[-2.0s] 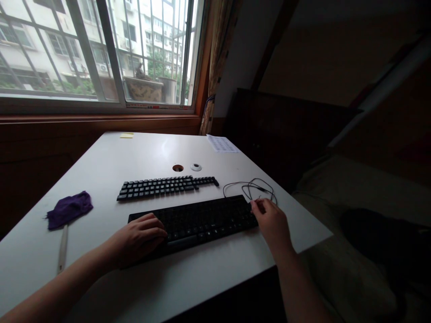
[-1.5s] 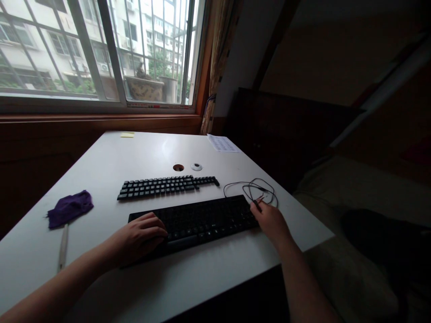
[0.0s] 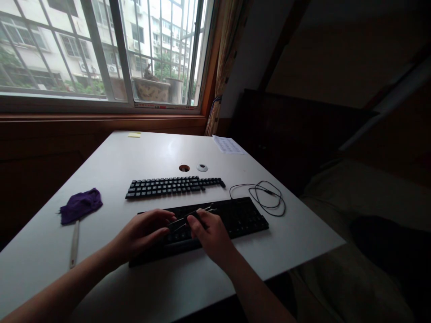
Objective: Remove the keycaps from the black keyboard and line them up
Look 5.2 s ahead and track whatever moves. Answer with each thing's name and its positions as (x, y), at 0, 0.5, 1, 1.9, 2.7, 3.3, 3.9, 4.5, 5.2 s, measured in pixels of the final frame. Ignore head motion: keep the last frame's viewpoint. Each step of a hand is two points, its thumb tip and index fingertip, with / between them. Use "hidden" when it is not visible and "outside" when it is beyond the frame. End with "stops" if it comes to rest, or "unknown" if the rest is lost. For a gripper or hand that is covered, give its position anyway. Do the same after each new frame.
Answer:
wire keycap puller: (193, 217) (184, 222) (185, 226) (183, 226) (185, 229) (187, 216) (180, 213) (182, 216) (180, 217)
black keycap: (171, 225) (170, 224) (169, 225) (158, 232) (159, 219) (163, 216) (166, 219) (167, 221) (167, 222)
left hand: (166, 230)/(173, 218) (167, 228)/(169, 221) (168, 227)/(170, 220) (157, 227)/(164, 229) (156, 221)/(157, 221) (163, 217)/(159, 218) (164, 221)/(163, 218) (163, 225)/(160, 225) (163, 226)/(162, 223)
right hand: (191, 218)/(196, 233) (180, 228)/(182, 240) (181, 232)/(181, 240) (184, 229)/(182, 241) (186, 227)/(186, 237) (188, 222)/(191, 216) (168, 227)/(179, 210) (170, 227)/(178, 211) (169, 229)/(177, 214)

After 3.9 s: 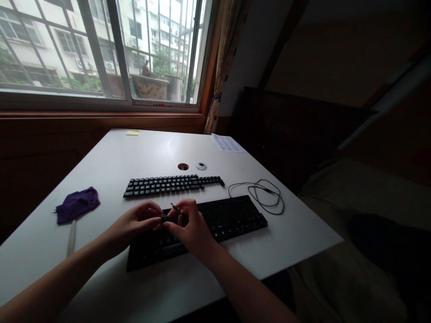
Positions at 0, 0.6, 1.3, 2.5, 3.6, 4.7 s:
wire keycap puller: (178, 212) (181, 215) (179, 216) (179, 221) (178, 224) (178, 226)
black keycap: (164, 218) (165, 220) (165, 222) (165, 222) (166, 224) (166, 227)
left hand: (163, 220)/(161, 217) (162, 224)/(159, 224) (162, 225)/(160, 222) (160, 226)/(159, 225) (160, 229)/(165, 219) (162, 230)/(167, 204)
right hand: (166, 226)/(178, 209) (169, 226)/(177, 210) (168, 228)/(176, 213) (168, 229)/(175, 218) (168, 231)/(174, 219) (173, 228)/(173, 224)

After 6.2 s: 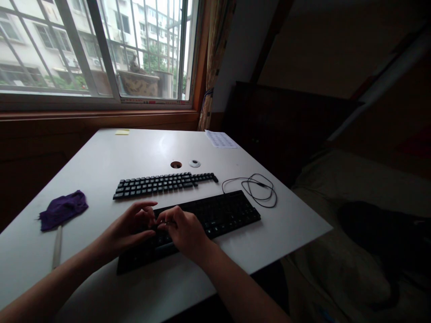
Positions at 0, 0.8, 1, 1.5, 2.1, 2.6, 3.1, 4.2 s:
wire keycap puller: (168, 224) (172, 219) (171, 223) (171, 224) (197, 198) (209, 185) (211, 192) hidden
black keycap: (156, 226) (155, 224) (154, 221) (156, 221) (203, 188) stops
left hand: (152, 231)/(156, 205) (152, 230)/(153, 225) (151, 228)/(152, 223) (150, 227)/(152, 221) (151, 228)/(160, 227) stops
right hand: (162, 227)/(164, 221) (161, 224)/(165, 218) (159, 226)/(159, 220) (161, 226)/(159, 218) (206, 189)/(204, 188) (208, 186)/(204, 184) (212, 193)/(204, 185) (208, 192)/(202, 185)

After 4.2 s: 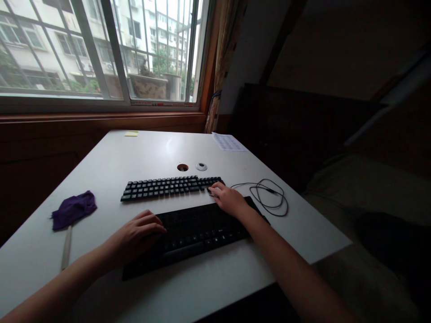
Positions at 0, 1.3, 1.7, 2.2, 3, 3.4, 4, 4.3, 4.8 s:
right hand: (215, 197)/(209, 189) (212, 196)/(207, 187) (214, 193)/(209, 185) (262, 187)/(259, 194) (259, 200)/(262, 210) (264, 198)/(270, 213) (263, 196)/(271, 210) (265, 196)/(272, 211) (243, 190)/(250, 208)

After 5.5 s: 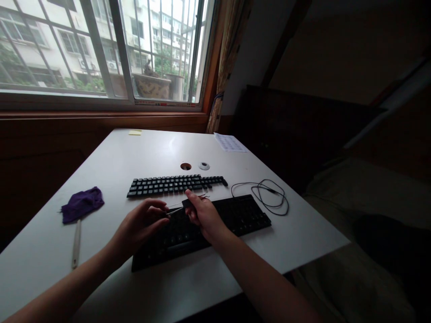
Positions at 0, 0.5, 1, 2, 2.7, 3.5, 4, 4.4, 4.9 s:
wire keycap puller: (188, 204) (211, 199) (193, 221) (193, 220) (225, 192) (226, 198) (222, 194) stops
black keycap: (167, 214) (164, 209) (174, 214) (179, 217) (219, 193) (219, 191) (217, 187) stops
left hand: (166, 221)/(164, 210) (163, 217)/(164, 204) (167, 222)/(170, 214) (168, 226)/(165, 221) (145, 204)/(146, 206) (148, 204)/(149, 207) stops
right hand: (189, 191)/(189, 209) (206, 194)/(202, 203) (183, 219)/(177, 216) (187, 221)/(184, 214) (223, 194)/(220, 193) (224, 195)/(218, 192) (220, 193)/(216, 187) stops

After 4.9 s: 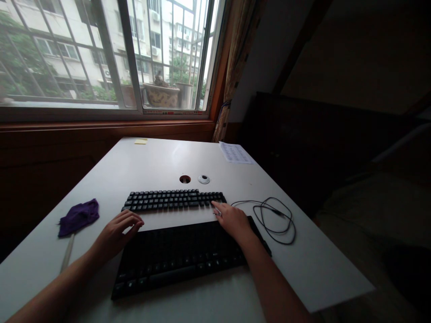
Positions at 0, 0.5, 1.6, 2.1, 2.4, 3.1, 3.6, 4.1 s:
left hand: (140, 226)/(141, 228) (137, 225)/(137, 228) (108, 289)/(113, 261) (90, 237)/(98, 226) (105, 200)/(109, 197) (112, 197)/(114, 194) (114, 196)/(115, 194) (115, 196)/(117, 194)
right hand: (217, 212)/(213, 203) (222, 210)/(221, 200) (250, 248)/(248, 245) stops

